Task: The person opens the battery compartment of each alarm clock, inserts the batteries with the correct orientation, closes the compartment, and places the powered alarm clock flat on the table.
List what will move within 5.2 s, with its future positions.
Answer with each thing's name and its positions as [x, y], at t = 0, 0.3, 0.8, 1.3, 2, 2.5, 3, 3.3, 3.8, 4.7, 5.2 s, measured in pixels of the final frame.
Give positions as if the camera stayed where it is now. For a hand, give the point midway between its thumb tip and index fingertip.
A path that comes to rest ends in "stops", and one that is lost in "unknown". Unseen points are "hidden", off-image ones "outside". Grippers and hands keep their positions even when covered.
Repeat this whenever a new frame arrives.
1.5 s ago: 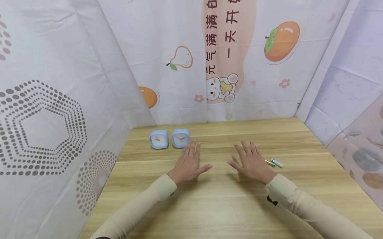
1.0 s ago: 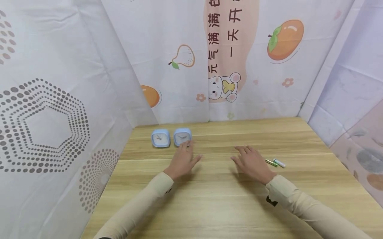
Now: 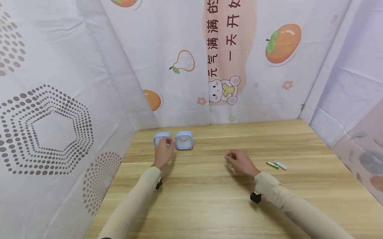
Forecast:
light blue square alarm clock: [184, 140] [184, 140] [184, 140] [184, 140] [184, 140] [184, 140] [184, 142] [184, 144] [184, 144] [197, 145] [205, 149]
left hand: [171, 141] [170, 140] [170, 141] [170, 139] [172, 138] [174, 139] [175, 139] [175, 141] [175, 141] [188, 144] [197, 148]
right hand: [225, 158] [221, 157] [212, 155] [205, 154] [198, 150] [191, 147] [191, 149] [191, 148] [190, 149] [203, 148] [212, 151]

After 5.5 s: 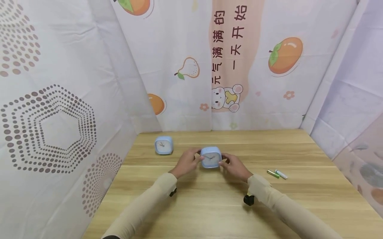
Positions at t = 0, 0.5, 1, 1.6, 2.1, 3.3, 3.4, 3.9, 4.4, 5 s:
light blue square alarm clock: [211, 157] [216, 161] [225, 167] [228, 171] stops
left hand: [203, 155] [209, 159] [217, 164] [220, 167] [220, 168] [215, 169] [214, 168] [216, 170] [218, 174] [219, 175]
right hand: [218, 160] [223, 164] [232, 171] [235, 175] [235, 176] [237, 174] [238, 172] [238, 169] [237, 170] [236, 172]

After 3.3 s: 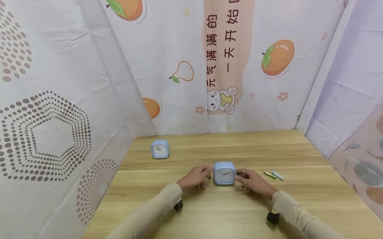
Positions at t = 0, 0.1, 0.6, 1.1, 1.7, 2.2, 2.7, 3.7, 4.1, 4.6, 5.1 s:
light blue square alarm clock: [224, 173] [224, 173] [224, 173] [225, 173] [224, 176] [224, 180] stops
left hand: [211, 171] [211, 171] [212, 173] [215, 176] [216, 177] [216, 181] [217, 185] [222, 187] [221, 186] [217, 186] [214, 183]
right hand: [234, 176] [235, 174] [235, 170] [234, 172] [233, 174] [231, 180] [229, 184] [231, 184] [231, 181] [233, 181] [235, 183]

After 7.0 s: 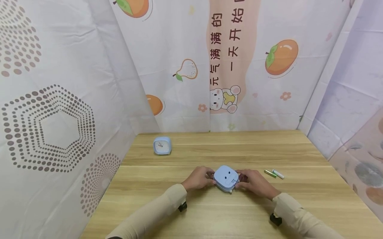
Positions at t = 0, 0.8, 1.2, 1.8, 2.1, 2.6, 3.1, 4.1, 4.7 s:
light blue battery cover: [232, 181] [231, 182] [230, 184] [228, 185] stops
left hand: [214, 181] [223, 186] [224, 184] [221, 181] [223, 182] [223, 183] [222, 181] [223, 184] [224, 185]
right hand: [234, 180] [232, 179] [231, 181] [232, 181] [231, 183] [231, 182] [228, 188] stops

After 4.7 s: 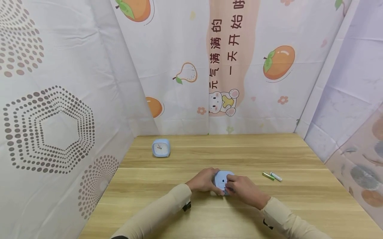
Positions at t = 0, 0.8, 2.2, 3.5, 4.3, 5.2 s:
light blue battery cover: [224, 187] [224, 184] [226, 180] [233, 179] [238, 182] [245, 185]
right hand: [227, 191] [225, 189] [229, 182] [235, 179] [239, 181] [247, 184]

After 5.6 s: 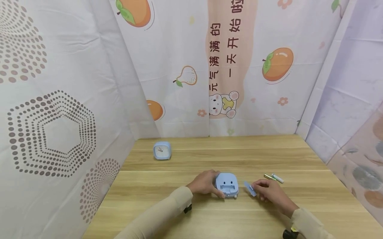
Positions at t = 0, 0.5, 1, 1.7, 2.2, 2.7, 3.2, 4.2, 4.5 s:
light blue battery cover: [250, 189] [255, 191] [258, 194] [262, 198] stops
right hand: [252, 188] [256, 190] [261, 193] [263, 197] [264, 198] [265, 197] [273, 186] [287, 181] [287, 182]

